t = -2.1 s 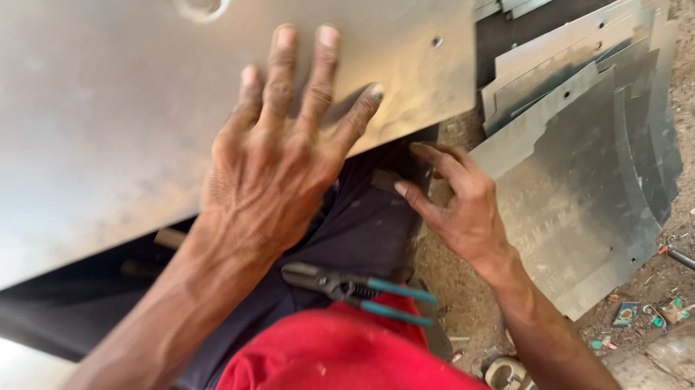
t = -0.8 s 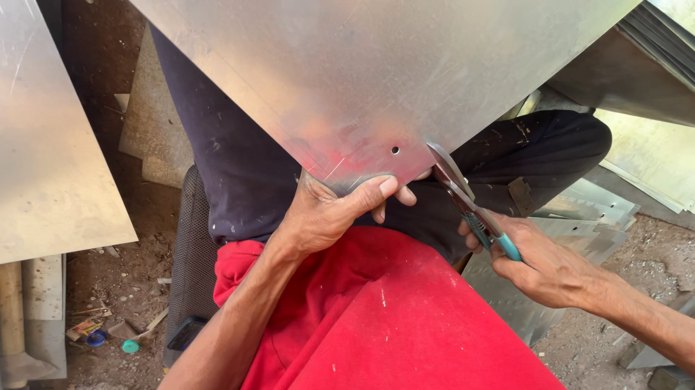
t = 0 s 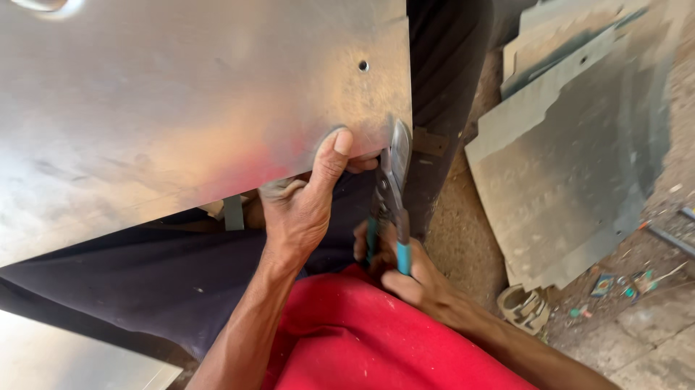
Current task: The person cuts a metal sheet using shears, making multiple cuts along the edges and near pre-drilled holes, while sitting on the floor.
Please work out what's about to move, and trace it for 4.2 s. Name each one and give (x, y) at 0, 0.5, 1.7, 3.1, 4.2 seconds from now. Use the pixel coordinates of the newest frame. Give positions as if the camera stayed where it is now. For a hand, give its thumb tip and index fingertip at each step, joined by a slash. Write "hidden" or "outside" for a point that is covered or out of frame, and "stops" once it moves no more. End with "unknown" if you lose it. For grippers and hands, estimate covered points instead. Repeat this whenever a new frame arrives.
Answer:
teal-handled metal shears: (392, 200) (372, 189) (451, 185) (419, 210) (307, 188)
large metal sheet with embossed ring: (195, 103) (179, 112) (132, 85) (115, 138) (118, 153)
left hand: (345, 143)/(353, 137) (318, 149)/(318, 142) (316, 210)/(305, 181) (222, 193)/(227, 197) (239, 232)/(219, 207)
right hand: (389, 281)/(360, 234) (371, 254)/(356, 240) (448, 244)/(437, 235) (468, 241)/(436, 208) (381, 187)/(379, 176)

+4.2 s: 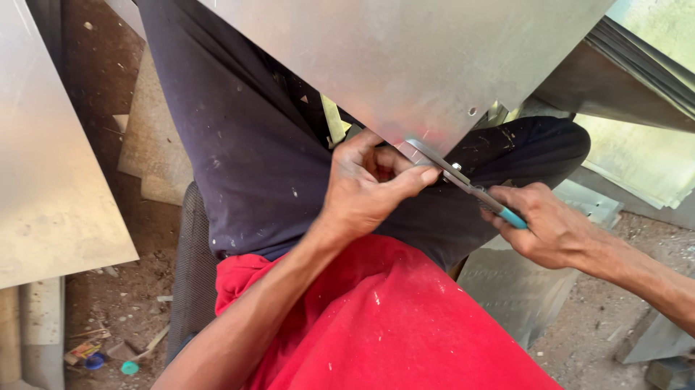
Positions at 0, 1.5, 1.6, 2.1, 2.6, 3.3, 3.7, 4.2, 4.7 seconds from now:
teal-handled metal shears: (467, 185) (479, 209) (479, 221) (457, 190) (482, 195) (507, 192) (508, 198) (519, 218) (441, 204)
large metal sheet with embossed ring: (407, 54) (433, 19) (426, 26) (403, 45) (418, 26) (407, 22) (365, 35) (350, 35) (280, 69)
left hand: (430, 178)/(422, 149) (379, 66)/(376, 78) (338, 60)/(340, 75) (427, 112)/(429, 109) (501, 116)/(495, 110) (518, 111)/(498, 119) (494, 139)/(485, 124) (55, 56)/(81, 48) (338, 126)/(335, 107)
right hand: (495, 223)/(491, 214) (440, 271)/(427, 248) (455, 285)/(436, 255) (466, 251)/(450, 228) (436, 268)/(428, 235) (496, 236)/(508, 230) (470, 244)/(462, 232) (483, 260)/(475, 248) (467, 257)/(434, 224)

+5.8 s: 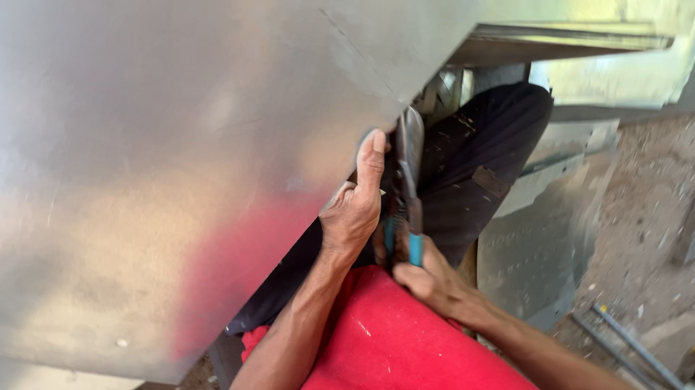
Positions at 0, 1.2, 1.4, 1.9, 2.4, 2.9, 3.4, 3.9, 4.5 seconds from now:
teal-handled metal shears: (406, 193) (410, 240) (410, 240) (410, 240) (410, 240) (410, 240) (410, 240) (410, 240) (524, 260)
large metal sheet with embossed ring: (195, 146) (146, 143) (69, 182) (232, 112) (263, 54) (236, 47) (236, 53) (266, 50) (392, 71)
small rusty metal marking gauge: (489, 181) (489, 181) (489, 181) (491, 178) (468, 154) (458, 140) (449, 127) (427, 165) (427, 165)
left hand: (379, 147)/(376, 134) (386, 159)/(362, 129) (174, 270)/(90, 274) (261, 211)/(262, 219) (380, 163)/(385, 184) (361, 164)/(367, 171) (373, 178)/(377, 191) (283, 143)/(297, 161) (492, 167)/(483, 167)
right hand: (398, 273)/(385, 256) (450, 240)/(459, 226) (375, 178)/(375, 165) (475, 164)/(475, 156) (468, 164)/(486, 145) (435, 228)/(418, 217) (467, 136)/(474, 119) (436, 273)/(452, 233) (470, 293)/(462, 279)

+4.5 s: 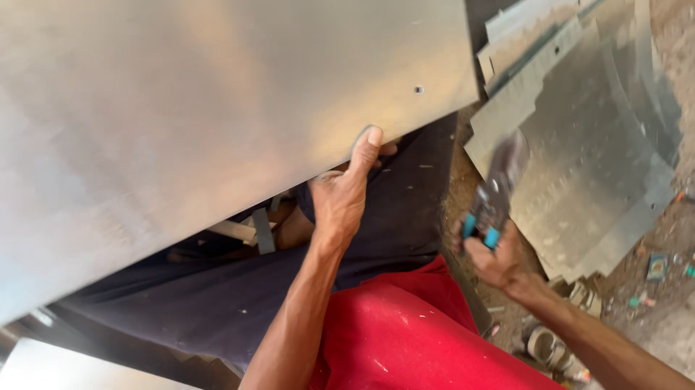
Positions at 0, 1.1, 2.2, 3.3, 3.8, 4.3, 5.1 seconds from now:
teal-handled metal shears: (496, 193) (393, 244) (272, 274) (261, 260) (308, 239) (211, 302) (330, 217)
large metal sheet with embossed ring: (206, 114) (141, 198) (130, 231) (112, 222) (106, 243) (43, 342) (87, 208)
left hand: (375, 134)/(379, 132) (264, 233)/(257, 225) (205, 300)/(216, 297) (195, 310)/(159, 313) (190, 296)/(217, 302) outside/(124, 374) (216, 243)/(211, 233)
right hand: (468, 245)/(457, 233) (439, 266)/(432, 264) (356, 262)/(345, 253) (345, 247)/(341, 241) (378, 218)/(359, 215) (292, 258)/(274, 256) (396, 249)/(377, 241)

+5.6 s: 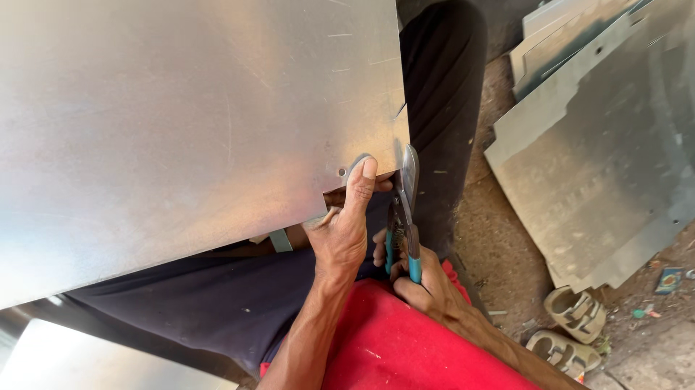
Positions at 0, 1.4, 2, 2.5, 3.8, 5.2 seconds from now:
teal-handled metal shears: (403, 217) (291, 255) (246, 264) (227, 331) (235, 334) (298, 369)
large metal sheet with embossed ring: (195, 125) (102, 257) (85, 309) (98, 312) (111, 296) (67, 268)
left hand: (369, 168)/(369, 158) (206, 295)/(197, 282) (155, 336)/(160, 312) (174, 317)/(173, 312) (179, 314)/(184, 307) (238, 298)/(201, 261)
right hand: (401, 285)/(376, 245) (379, 245)/(353, 227) (333, 236)/(324, 223) (330, 321)/(308, 297) (332, 323)/(314, 307) (416, 290)/(432, 264)

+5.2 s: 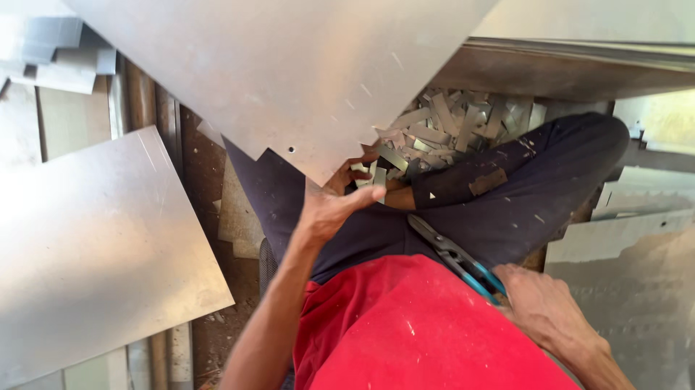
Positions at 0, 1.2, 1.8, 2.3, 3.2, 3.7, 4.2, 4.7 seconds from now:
teal-handled metal shears: (456, 258) (456, 258) (456, 258) (456, 258) (456, 258) (456, 258) (456, 258) (589, 258)
large metal sheet with embossed ring: (293, 70) (288, 40) (471, 2) (559, 96) outside (597, 17) (507, 16) (459, 68)
left hand: (382, 190)/(365, 146) (273, 119)/(283, 115) (255, 88)/(180, 42) (379, 209)/(371, 208) outside (583, 129)/(598, 106) (456, 112)/(457, 119) (521, 170)/(516, 172)
right hand: (482, 298)/(505, 288) (411, 243)/(408, 231) (543, 134)/(522, 124) (609, 281)/(603, 277) outside (541, 254)/(549, 238) (488, 309)/(492, 289) (521, 326)/(507, 293)

